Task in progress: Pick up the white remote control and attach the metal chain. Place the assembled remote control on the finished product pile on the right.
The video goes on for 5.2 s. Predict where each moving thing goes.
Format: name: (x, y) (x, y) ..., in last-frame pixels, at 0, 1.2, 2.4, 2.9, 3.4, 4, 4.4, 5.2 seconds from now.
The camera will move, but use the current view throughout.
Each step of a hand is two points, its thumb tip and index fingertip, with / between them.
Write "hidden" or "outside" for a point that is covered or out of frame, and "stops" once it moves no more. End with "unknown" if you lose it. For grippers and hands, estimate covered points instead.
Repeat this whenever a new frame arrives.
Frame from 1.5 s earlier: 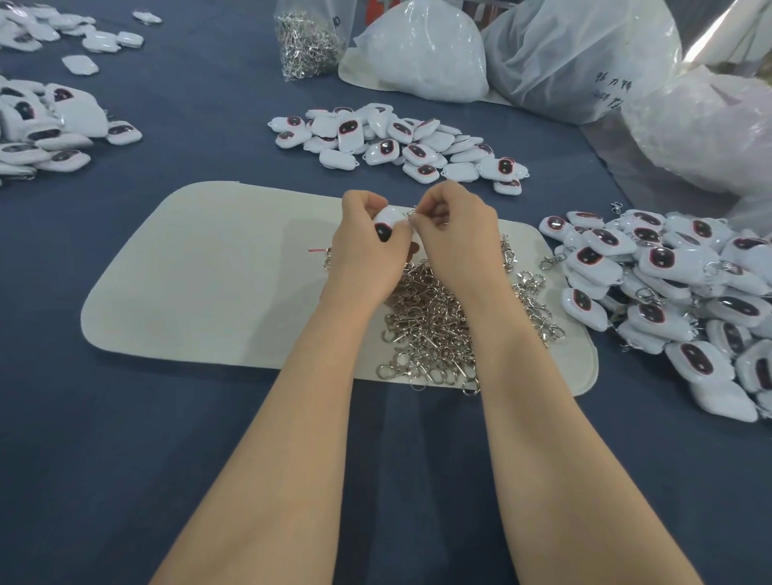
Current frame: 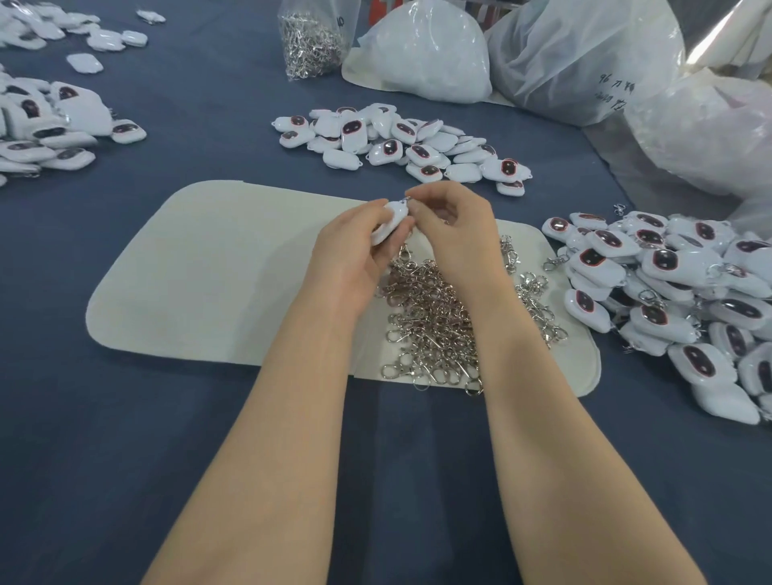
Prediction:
white remote control: (388, 222) (355, 213) (378, 222) (371, 216) (366, 203) (376, 214) (369, 217) (369, 205)
metal key chain with clasp: (408, 203) (410, 241) (409, 211) (414, 220) (399, 220) (402, 213) (399, 213) (397, 207)
left hand: (391, 213)/(396, 206) (359, 207)/(351, 197) (404, 213)/(415, 215) (385, 208)/(397, 223) (387, 215)/(388, 219) (395, 217)/(396, 219) (386, 208)/(392, 213) (383, 209)/(393, 227)
right hand: (410, 206)/(406, 196) (413, 233)/(406, 228) (420, 210)/(413, 195) (433, 217)/(419, 204) (405, 221)/(399, 223) (415, 212)/(401, 208) (404, 211)/(399, 207) (406, 212)/(402, 201)

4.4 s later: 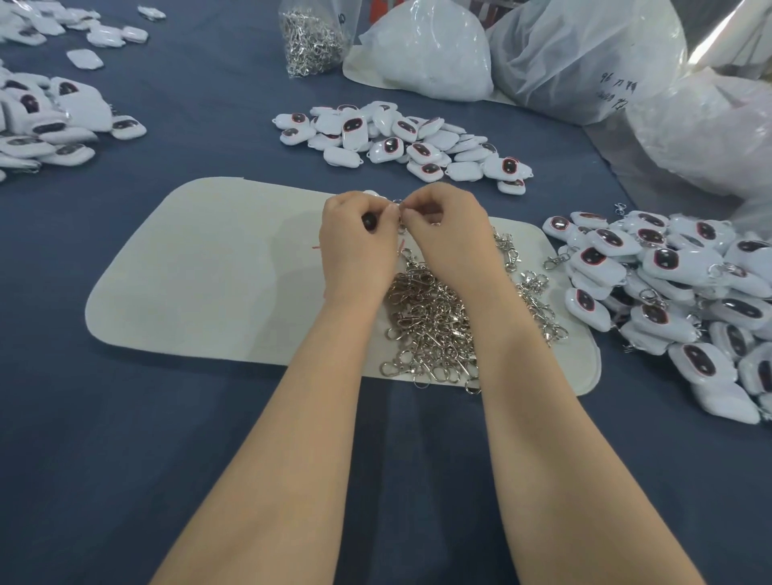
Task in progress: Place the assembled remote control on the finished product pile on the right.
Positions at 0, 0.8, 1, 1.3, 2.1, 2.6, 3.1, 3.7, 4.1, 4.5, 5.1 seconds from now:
white remote control: (370, 215) (371, 203) (371, 201) (370, 201) (377, 217) (390, 218) (390, 217) (388, 216) (380, 213) (386, 213) (388, 207)
metal key chain with clasp: (401, 211) (398, 205) (399, 205) (398, 206) (404, 216) (416, 213) (410, 216) (405, 217) (407, 212) (404, 191) (408, 211)
left hand: (388, 206)/(393, 210) (384, 206)/(394, 225) (386, 204)/(394, 212) (386, 205)/(392, 213) (385, 208)/(394, 202) (401, 212)/(390, 192) (393, 213)/(385, 193) (387, 215)/(378, 194) (382, 210)/(377, 191) (394, 199)/(404, 199) (390, 204)/(400, 170)
right hand: (405, 209)/(400, 205) (408, 209)/(404, 198) (408, 211)/(402, 199) (408, 210)/(402, 199) (413, 214)/(413, 207) (422, 217)/(421, 212) (418, 222)/(412, 218) (410, 221)/(406, 219) (413, 216)/(405, 207) (406, 183)/(406, 184) (407, 212)/(410, 226)

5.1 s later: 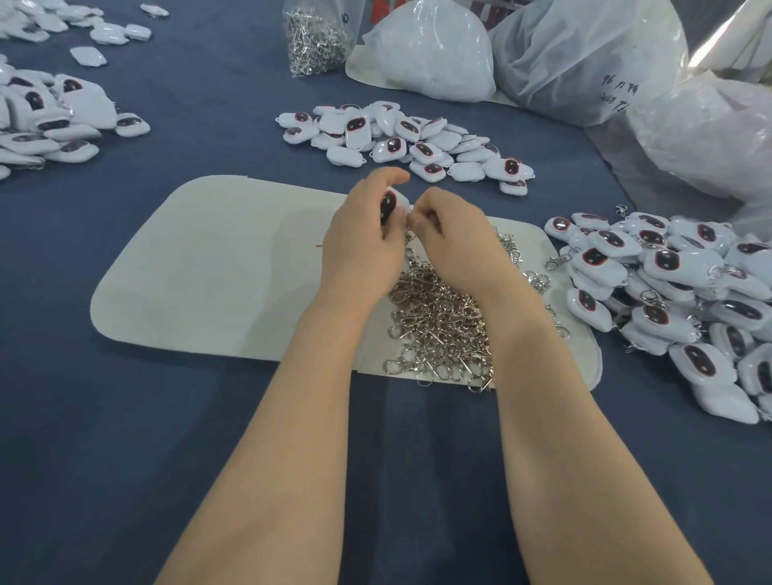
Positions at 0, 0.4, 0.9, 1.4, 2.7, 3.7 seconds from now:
white remote control: (391, 206) (383, 209) (379, 208) (366, 196) (373, 204) (641, 190)
metal key chain with clasp: (410, 211) (404, 200) (406, 216) (401, 217) (397, 206) (634, 234)
left hand: (393, 203)/(403, 170) (384, 194)/(395, 195) (382, 204)/(390, 201) (371, 184)/(363, 180) (374, 197)/(376, 196) (629, 192)/(615, 187)
right hand: (409, 212)/(413, 226) (406, 194)/(404, 191) (405, 196)/(405, 200) (399, 199)/(402, 201) (401, 197)/(397, 198) (655, 197)/(657, 199)

